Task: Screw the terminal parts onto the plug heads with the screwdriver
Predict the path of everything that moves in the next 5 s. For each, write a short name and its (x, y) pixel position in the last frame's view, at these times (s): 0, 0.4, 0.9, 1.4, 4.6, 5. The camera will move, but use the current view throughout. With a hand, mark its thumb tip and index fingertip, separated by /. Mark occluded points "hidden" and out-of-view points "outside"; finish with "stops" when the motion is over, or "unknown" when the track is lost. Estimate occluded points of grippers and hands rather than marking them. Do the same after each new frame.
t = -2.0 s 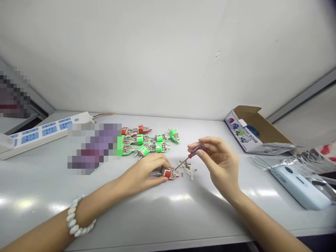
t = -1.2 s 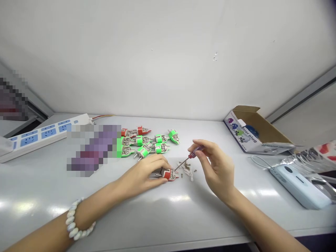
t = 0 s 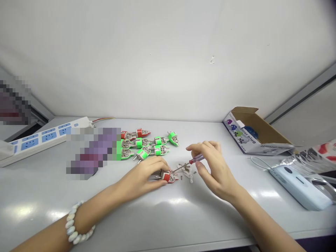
purple-handled screwdriver: (190, 163) (191, 165) (196, 157) (193, 160) (188, 166) (188, 165)
left hand: (167, 180)/(170, 177) (166, 180)/(171, 178) (167, 180)/(171, 178) (167, 180)/(170, 178) (160, 215)/(168, 224) (177, 162)/(178, 167)
right hand: (196, 160)/(187, 154) (195, 163)/(189, 159) (199, 157)/(200, 161) (191, 159)/(193, 165) (186, 163)/(188, 167) (186, 162)/(188, 166)

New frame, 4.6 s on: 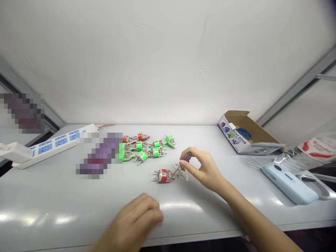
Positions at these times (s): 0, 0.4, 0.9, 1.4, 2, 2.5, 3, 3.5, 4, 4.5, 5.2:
left hand: (157, 206)/(164, 213) (174, 162)/(175, 167) (166, 182)/(173, 179) (165, 180)/(170, 178) stops
right hand: (179, 161)/(182, 165) (179, 160)/(182, 164) (178, 163)/(183, 165) (180, 166)/(182, 170) (186, 160)/(184, 162) (187, 163)/(179, 163) (188, 165)/(182, 165) (184, 166)/(179, 161) (184, 164)/(182, 164) (185, 167)/(179, 162) (188, 162)/(187, 166)

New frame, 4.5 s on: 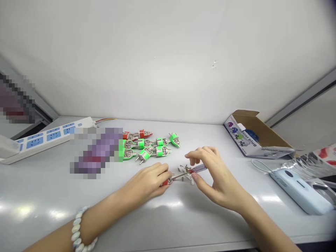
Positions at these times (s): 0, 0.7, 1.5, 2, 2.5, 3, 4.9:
purple-handled screwdriver: (191, 172) (198, 166) (190, 173) (190, 172) (193, 167) (192, 168) (231, 174)
left hand: (169, 182)/(173, 181) (168, 182)/(173, 179) (164, 183)/(171, 183) (164, 183)/(172, 182) (166, 183)/(173, 182) (166, 185)/(176, 185) (164, 132)/(163, 126)
right hand: (193, 171)/(187, 164) (198, 166)/(198, 170) (181, 174)/(178, 183) (183, 173)/(177, 181) (186, 169)/(182, 175) (187, 170)/(182, 175) (217, 173)/(206, 174)

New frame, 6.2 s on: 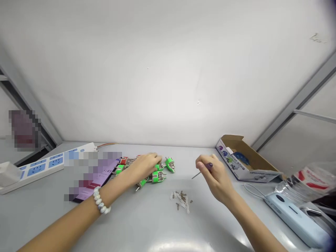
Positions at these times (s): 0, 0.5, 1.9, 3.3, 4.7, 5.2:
purple-handled screwdriver: (203, 171) (191, 163) (183, 178) (182, 176) (181, 179) (186, 179)
green plug head: (157, 176) (165, 192) stops
left hand: (152, 166)/(159, 166) (160, 195)/(166, 194) (163, 198)/(168, 200) stops
right hand: (197, 161)/(201, 174) (191, 162)/(189, 165) (182, 173)/(187, 173) (191, 169)/(192, 167) (186, 174)/(183, 176) (189, 169)/(187, 171)

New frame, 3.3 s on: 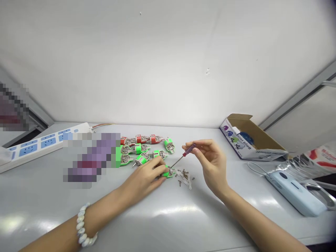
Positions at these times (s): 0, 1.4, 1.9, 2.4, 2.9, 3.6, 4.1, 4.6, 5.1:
purple-handled screwdriver: (184, 155) (182, 158) (188, 158) (189, 159) (187, 160) (188, 160) (187, 161) (188, 160) (199, 150)
right hand: (194, 148)/(195, 147) (188, 154)/(185, 156) (192, 148)/(189, 151) (192, 152)/(186, 150) (189, 157)/(184, 153) (191, 157)/(183, 155) (189, 156)/(184, 157) (190, 155)/(183, 155) (196, 150)/(195, 151)

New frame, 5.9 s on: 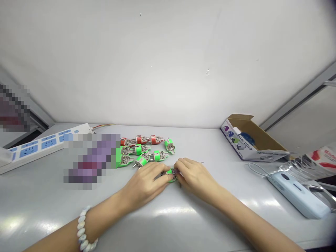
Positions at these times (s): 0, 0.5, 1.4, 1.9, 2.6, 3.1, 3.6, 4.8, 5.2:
purple-handled screwdriver: (189, 167) (189, 168) (186, 160) (185, 160) (188, 164) (187, 167) stops
green plug head: (171, 175) (170, 174) (165, 170) stops
left hand: (167, 177)/(172, 179) (166, 177)/(171, 178) (162, 173)/(165, 174) (162, 173)/(166, 175) (161, 173)/(167, 175) (160, 173)/(169, 170) (160, 174)/(168, 173) stops
right hand: (179, 168)/(178, 176) (180, 168)/(180, 176) (187, 154)/(188, 160) (185, 156)/(188, 162) (186, 157)/(190, 166) (189, 163)/(191, 170) (188, 164)/(188, 165) (191, 168)/(190, 168) (191, 166)/(189, 166)

